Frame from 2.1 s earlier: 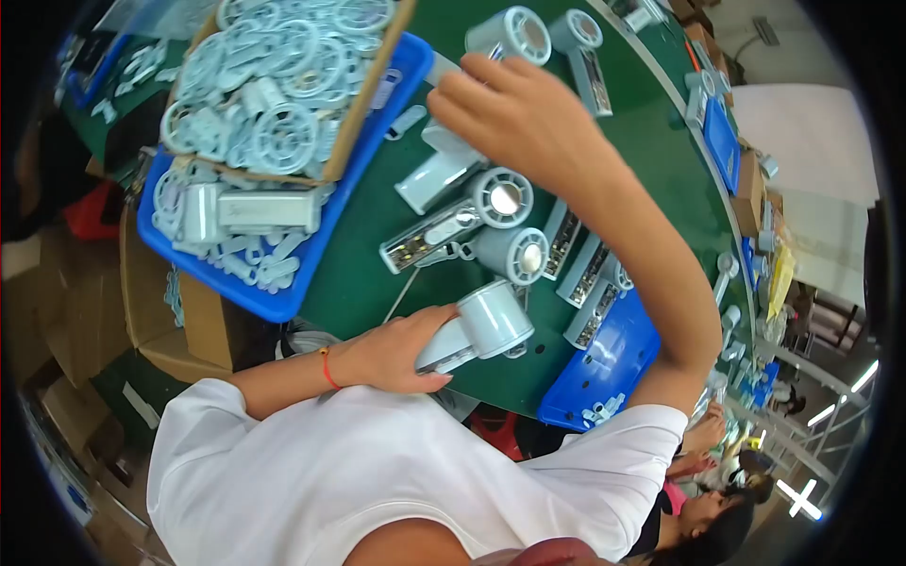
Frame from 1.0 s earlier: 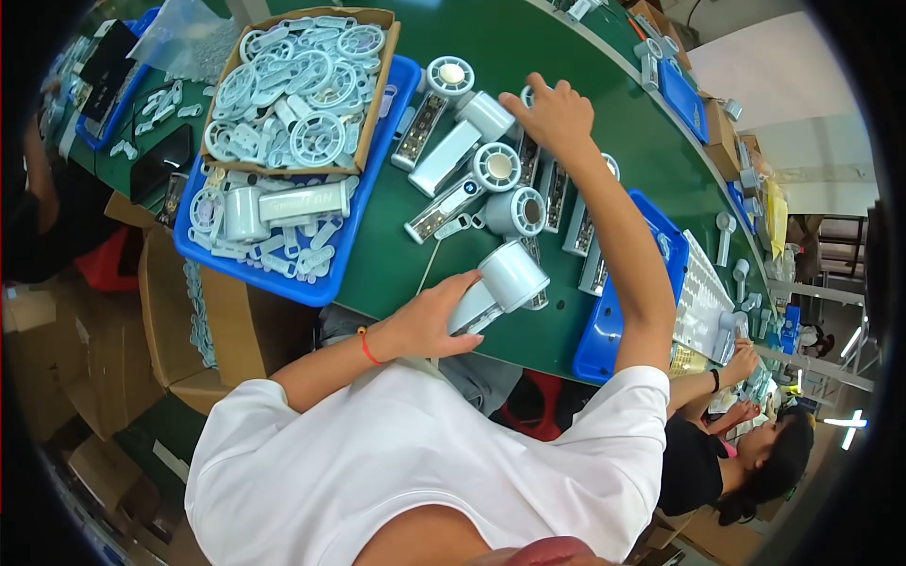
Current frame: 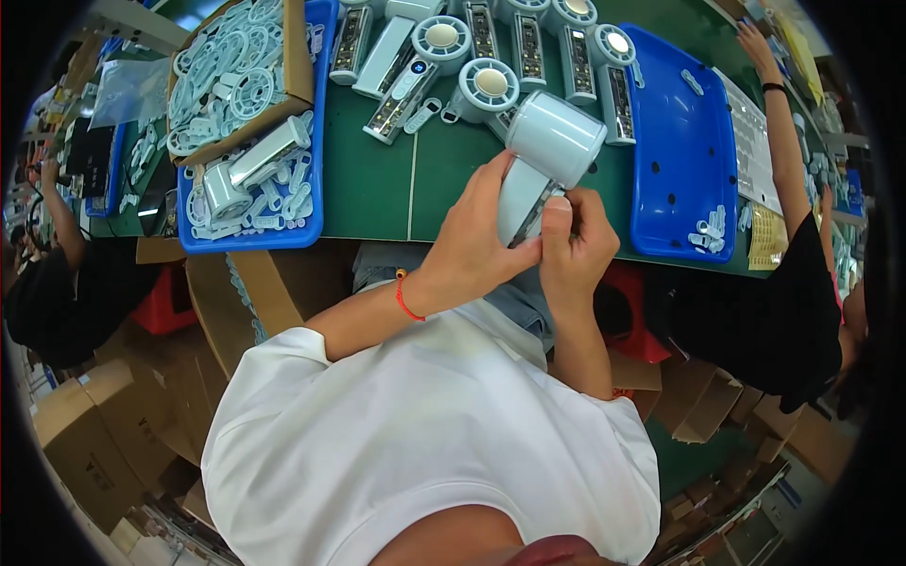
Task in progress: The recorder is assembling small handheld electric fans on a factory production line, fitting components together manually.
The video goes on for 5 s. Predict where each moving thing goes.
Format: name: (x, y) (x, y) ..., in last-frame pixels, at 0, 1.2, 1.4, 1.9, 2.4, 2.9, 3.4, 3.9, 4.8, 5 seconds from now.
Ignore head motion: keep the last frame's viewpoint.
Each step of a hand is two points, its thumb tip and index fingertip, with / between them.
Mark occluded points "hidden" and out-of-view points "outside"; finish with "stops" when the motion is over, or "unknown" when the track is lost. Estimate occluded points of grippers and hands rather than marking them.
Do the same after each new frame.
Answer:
light blue handheld fan: (544, 163) (534, 224) (523, 216) (501, 149) (498, 201) (495, 201) (495, 200) (508, 201) (496, 198) (491, 193)
left hand: (540, 241)/(509, 154) (523, 256)/(524, 199) (516, 250)/(516, 197) (520, 228)/(511, 180) (493, 237)/(510, 187) (498, 227)/(508, 189) (506, 224)/(506, 185) (494, 207)/(500, 184) (500, 229)/(506, 186) (501, 226)/(499, 190)
right hand: (546, 197)/(552, 202) (562, 248)/(534, 174) (556, 240)/(526, 180) (491, 241)/(523, 146) (516, 234)/(523, 185) (517, 229)/(522, 189) (516, 229)/(528, 189) (517, 226)/(529, 189) (514, 232)/(521, 182) (503, 234)/(518, 178)

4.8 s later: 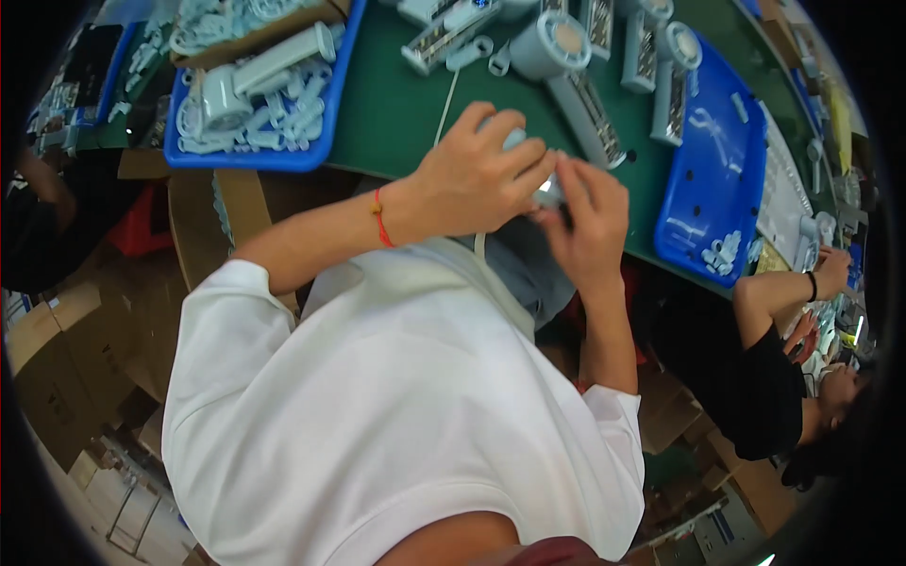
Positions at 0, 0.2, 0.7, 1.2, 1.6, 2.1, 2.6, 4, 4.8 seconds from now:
light blue handheld fan: (531, 167) (533, 160) (651, 244) (642, 267) (650, 230) (647, 211) (536, 182) (566, 127) (553, 111)
light blue handheld fan: hidden outside outside outside (488, 99) (650, 13) (645, 42) stops
left hand: (527, 200)/(547, 157) (544, 198)/(556, 159) outside outside (490, 162)/(500, 146) (667, 60)/(655, 49) (541, 248)/(547, 247) (553, 205)/(545, 124) (552, 184)/(535, 122)
right hand: (539, 207)/(562, 157) (527, 206)/(558, 152) (610, 224)/(655, 197) (619, 248)/(639, 242) (606, 206)/(625, 193) (612, 239)/(633, 195) (562, 231)/(574, 178) (585, 167)/(584, 135) (577, 186)/(598, 169)

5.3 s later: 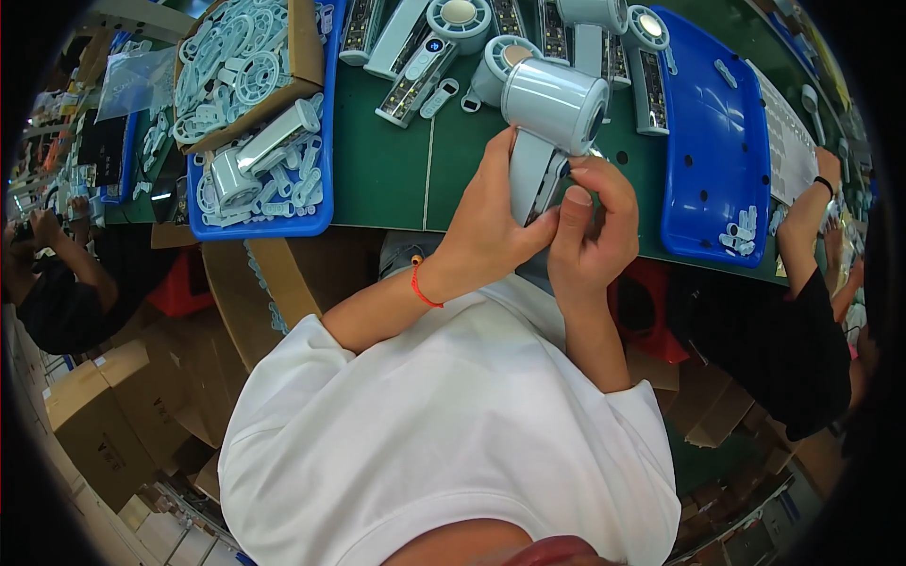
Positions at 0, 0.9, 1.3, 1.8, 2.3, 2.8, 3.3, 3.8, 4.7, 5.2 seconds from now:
light blue handheld fan: (548, 134) (570, 140) (581, 143) (551, 145) (498, 209) (509, 188) (518, 186) outside (736, 5) (741, 12)
light blue handheld fan: hidden hidden hidden hidden hidden hidden hidden outside outside (538, 17)
left hand: (557, 214)/(522, 126) (551, 208)/(537, 130) (554, 214)/(544, 135) (549, 204)/(562, 142) (518, 282)/(515, 274) (528, 223)/(531, 178) (541, 211)/(537, 177) (444, 168)/(456, 155) outside unknown
right hand: (570, 186)/(577, 174) (578, 181)/(572, 124) (585, 175)/(576, 130) (585, 198)/(575, 132) (531, 253)/(535, 194) (544, 222)/(554, 186) (530, 220)/(554, 168) outside unknown

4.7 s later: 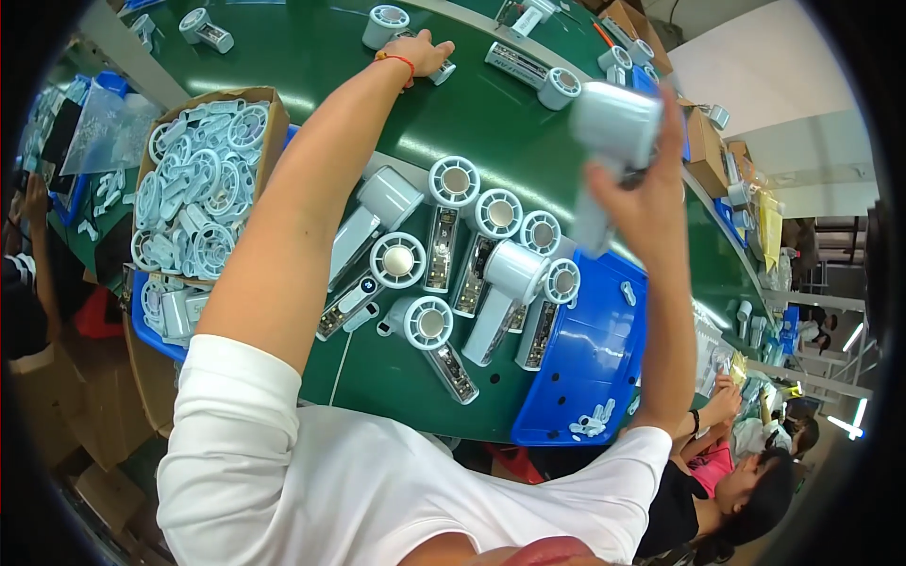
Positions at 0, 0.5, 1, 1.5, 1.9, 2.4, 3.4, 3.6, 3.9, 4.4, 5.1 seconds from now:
light blue handheld fan: (613, 156) (472, 282) stops
light blue handheld fan: (406, 42) (379, 12) (228, 312) (336, 414) (396, 424) (383, 413) (379, 402) (379, 404) (389, 419) (392, 417) (440, 446)
light blue handheld fan: (535, 74) (555, 83) (428, 155) (330, 244) stops
small light blue button cover: hidden hidden hidden hidden (584, 413) (586, 379) (400, 398) (399, 396) (399, 423) (404, 411) hidden
left hand: (452, 48)/(426, 41) (395, 5)/outside (278, 389)/(272, 287) (316, 422)/(332, 371) (373, 428)/(382, 378) (384, 423)/(393, 367) (392, 422)/(369, 362) (391, 423)/(372, 366) (395, 438)/(390, 382) (396, 440)/(403, 386) (404, 423)/(396, 383)
right hand: (593, 165)/(648, 91) (562, 89)/(560, 64) (488, 118)/(452, 103) (425, 287)/(406, 270) (593, 417)/(591, 400) (569, 391)/(577, 375) (393, 405)/(407, 391) (392, 405)/(406, 391) (405, 435)/(430, 356) (411, 424)/(428, 353) (404, 428)/(432, 375)

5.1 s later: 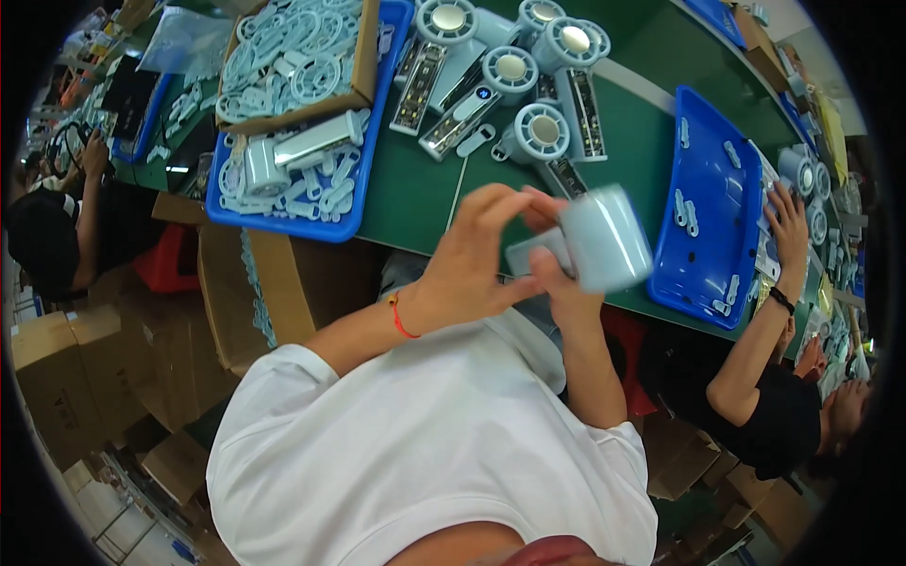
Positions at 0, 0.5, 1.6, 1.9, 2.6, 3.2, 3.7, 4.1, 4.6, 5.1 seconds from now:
light blue handheld fan: (587, 243) (544, 271) (527, 256) (532, 221) (501, 173) (487, 138) outside outside outside hidden
light blue handheld fan: hidden outside outside outside outside outside outside outside outside (445, 184)
small light blue button cover: hidden hidden hidden (537, 257) (505, 206) (487, 170) outside hidden hidden hidden
small light blue button cover: (684, 133) (684, 133) (684, 133) (684, 133) (684, 133) (684, 133) (684, 133) (676, 158) (545, 259) (566, 255)
left hand: (527, 268)/(518, 198) (511, 355)/(507, 357) (536, 280)/(528, 239) (544, 284)/(532, 220) (526, 232)/(516, 186) (508, 196)/(493, 154) outside outside outside (465, 230)/(457, 202)
right hand: (533, 258)/(554, 199) (512, 267)/(522, 248) (547, 290)/(570, 248) (551, 273)/(545, 229) (508, 257)/(526, 199) (543, 264)/(541, 247) (652, 221)/(648, 204) (677, 167)/(675, 140) (552, 277)/(553, 263) (575, 269)/(572, 244)

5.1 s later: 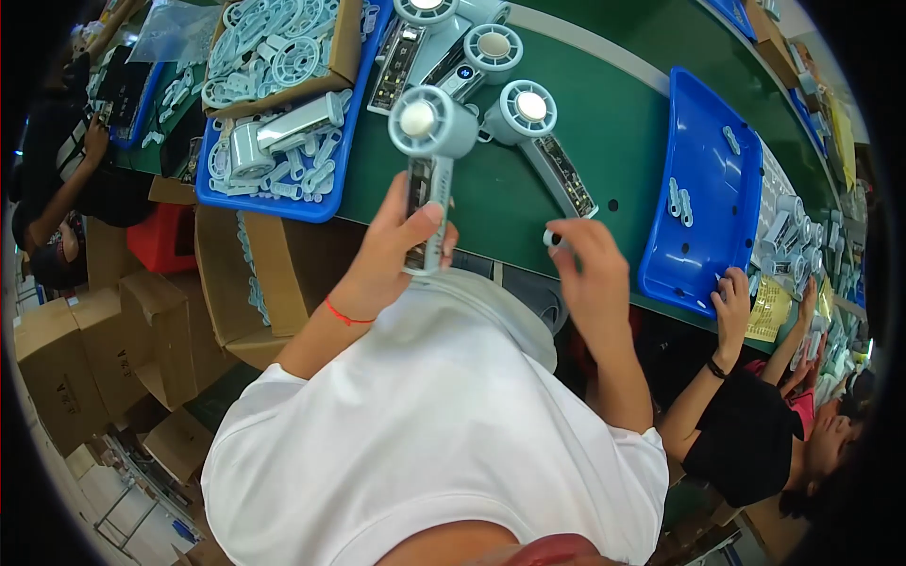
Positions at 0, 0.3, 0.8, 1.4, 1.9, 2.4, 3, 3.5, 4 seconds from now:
light blue handheld fan: (429, 163) (509, 159) (543, 176) (546, 185) (551, 186) (555, 182) (583, 214) (565, 216) (577, 206)
small light blue button cover: (552, 238) (558, 235) (544, 223) (547, 230) (551, 237) (555, 224) (565, 260) (557, 246) (565, 247)
left hand: (441, 209)/(438, 181) (517, 247)/(499, 160) (545, 266)/(514, 171) (537, 266)/(519, 178) (544, 268)/(522, 182) (550, 252)/(529, 184) (550, 279)/(547, 232) (547, 274)/(550, 247) (541, 275)/(544, 215)
right hand: (561, 253)/(558, 227) (559, 235)/(564, 205) (539, 230)/(553, 207) (546, 231)/(558, 216) (553, 236)/(559, 218) (556, 221)/(564, 213) (559, 256)/(588, 185) (568, 260)/(573, 184) (526, 241)/(552, 175)

